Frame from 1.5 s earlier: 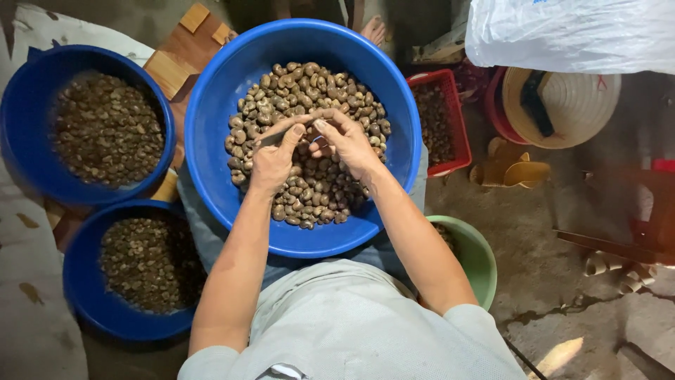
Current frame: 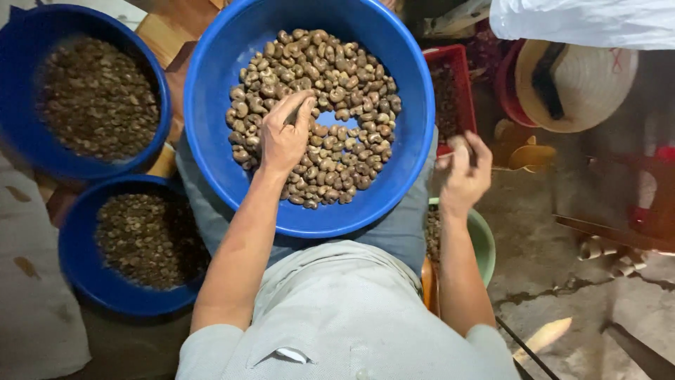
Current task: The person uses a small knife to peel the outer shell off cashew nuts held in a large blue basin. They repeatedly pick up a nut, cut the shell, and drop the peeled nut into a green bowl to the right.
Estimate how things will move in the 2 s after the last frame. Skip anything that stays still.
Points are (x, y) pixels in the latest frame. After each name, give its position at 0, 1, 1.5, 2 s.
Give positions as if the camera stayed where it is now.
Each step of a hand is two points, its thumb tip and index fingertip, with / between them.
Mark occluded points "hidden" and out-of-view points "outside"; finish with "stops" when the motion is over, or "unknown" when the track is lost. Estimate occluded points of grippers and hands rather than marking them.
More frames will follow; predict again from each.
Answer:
right hand: (461, 143)/(470, 133) outside outside outside

